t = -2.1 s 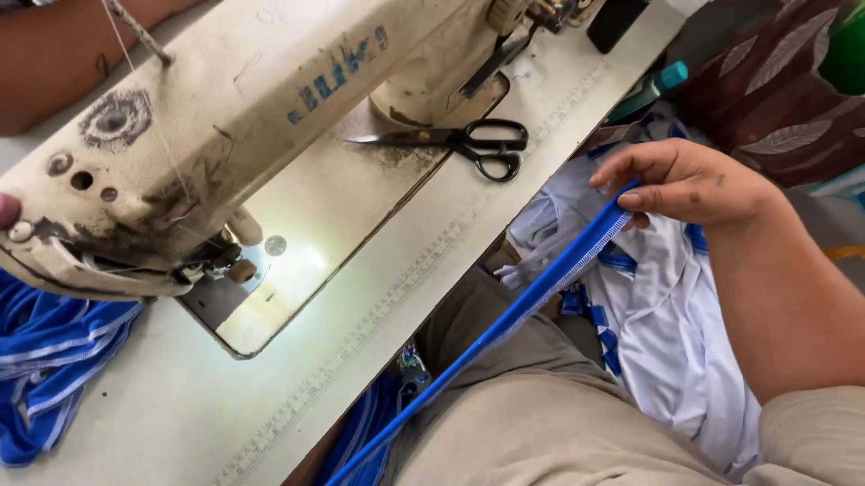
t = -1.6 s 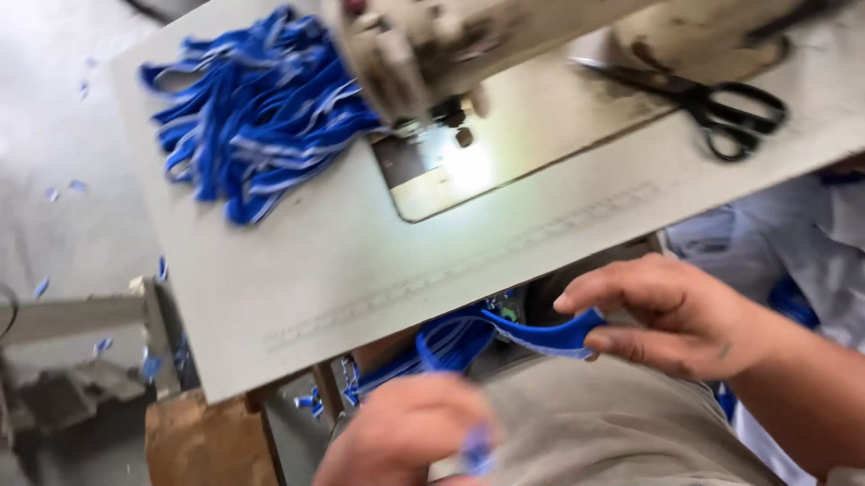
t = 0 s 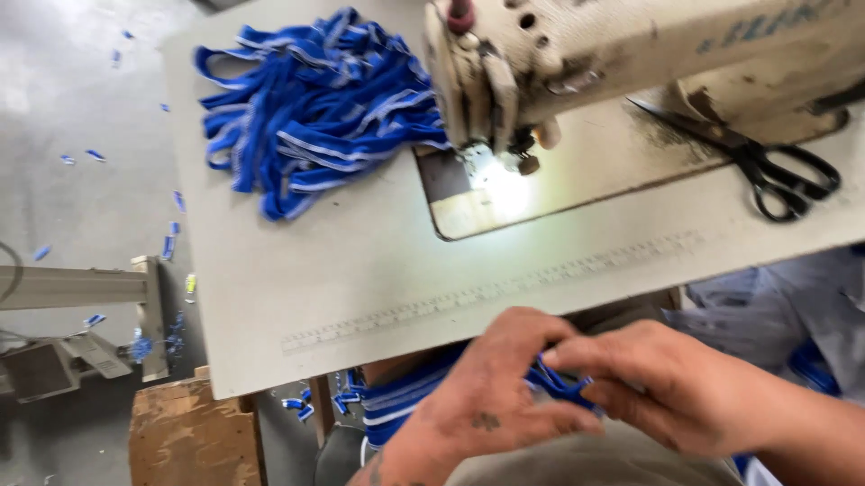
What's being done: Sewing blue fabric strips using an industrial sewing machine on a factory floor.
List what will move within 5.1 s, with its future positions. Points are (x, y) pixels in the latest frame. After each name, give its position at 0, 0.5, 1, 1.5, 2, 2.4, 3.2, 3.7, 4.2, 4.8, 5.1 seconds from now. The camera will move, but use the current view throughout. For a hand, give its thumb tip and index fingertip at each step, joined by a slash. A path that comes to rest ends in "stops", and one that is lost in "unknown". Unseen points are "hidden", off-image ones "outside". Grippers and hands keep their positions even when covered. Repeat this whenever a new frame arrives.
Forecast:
blue fabric strip with white stitched edge: (557, 382) (602, 380) (519, 282) (389, 178) (364, 168) (369, 167) (475, 205) (466, 198) (470, 184) (480, 194) (481, 197)
left hand: (593, 427)/(579, 349) (538, 429)/(525, 454) (319, 316)/(321, 315) (340, 121)/(318, 100) (466, 198)/(464, 193) (469, 204)/(466, 196) (454, 193)/(450, 192) (425, 196)/(420, 150) (483, 205)/(483, 201) (473, 218)/(487, 206) (473, 223)/(486, 207)

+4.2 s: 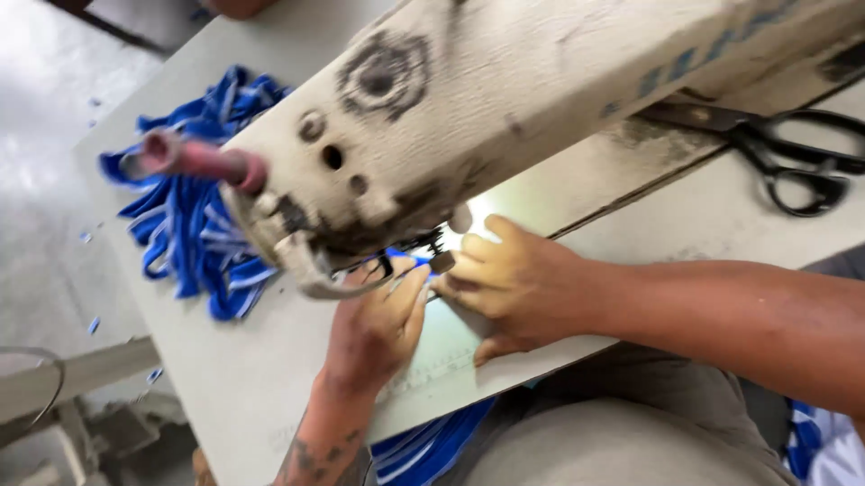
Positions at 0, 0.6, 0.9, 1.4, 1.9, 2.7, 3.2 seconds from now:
blue fabric strip with white stitched edge: (403, 257) (415, 271) (419, 271) (419, 271) (421, 270) (418, 260) hidden
left hand: (420, 283)/(420, 277) (416, 297)/(428, 280) (418, 301)/(427, 280) (422, 306)/(427, 280) (428, 317)/(428, 284) (439, 336)/(430, 273) (427, 300)/(422, 248)
right hand: (471, 371)/(440, 280) (464, 346)/(463, 274) (464, 345)/(457, 276) (465, 347)/(446, 275) (465, 350)/(438, 272) (458, 336)/(437, 265) (458, 293)/(501, 228)

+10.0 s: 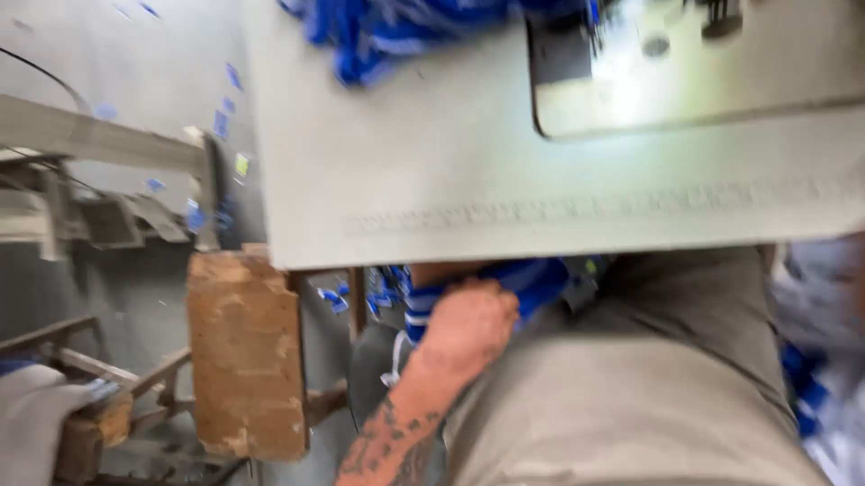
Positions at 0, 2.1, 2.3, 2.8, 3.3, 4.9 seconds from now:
blue fabric strip with white stitched edge: (524, 281) (801, 297) (781, 317) (728, 321) (720, 315) (586, 402)
left hand: (515, 319)/(501, 322) (688, 452)/(691, 432) (762, 361)/(765, 373) (735, 346)/(700, 325) (729, 336)/(716, 294) (474, 430)/(439, 425)
right hand: (774, 239)/(763, 222) (863, 346)/(814, 301) (826, 343)/(801, 286) (797, 332)/(757, 278) (800, 328)/(744, 270) unknown

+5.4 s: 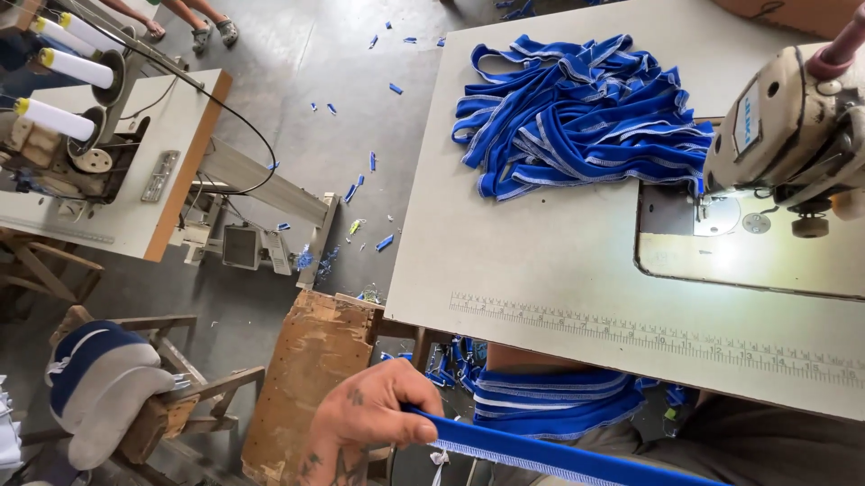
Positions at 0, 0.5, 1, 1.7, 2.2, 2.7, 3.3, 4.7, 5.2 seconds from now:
blue fabric strip with white stitched edge: (574, 462) (727, 391) (815, 462) (788, 437) (747, 407) (775, 383) (582, 201) (675, 244) (671, 248)
left hand: (432, 432)/(433, 440) outside/(591, 484) (799, 469)/(780, 453) (788, 452)/(769, 428) (803, 450)/(817, 416) (589, 345)/(564, 356) (543, 155)/(536, 134) (635, 202)/(634, 214) (624, 219)/(619, 220)

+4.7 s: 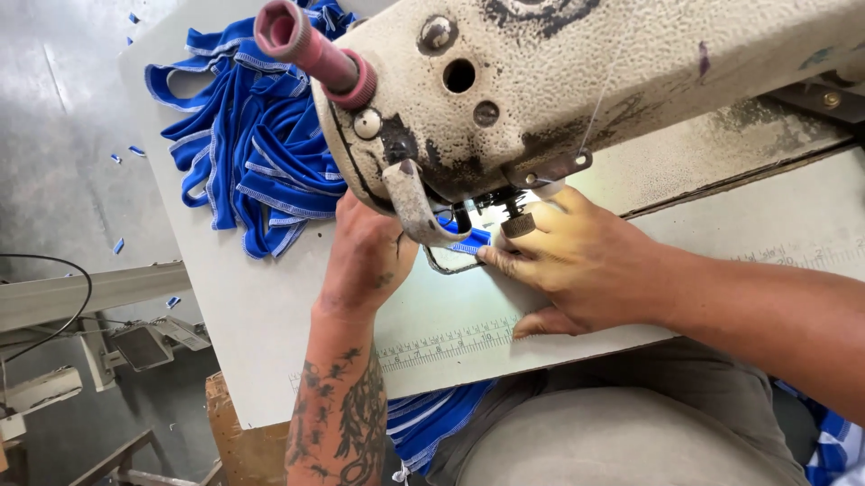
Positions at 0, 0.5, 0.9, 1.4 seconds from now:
left hand: (405, 209)/(406, 230) (416, 217)/(401, 235) (467, 261)/(481, 240) (463, 267)/(485, 244)

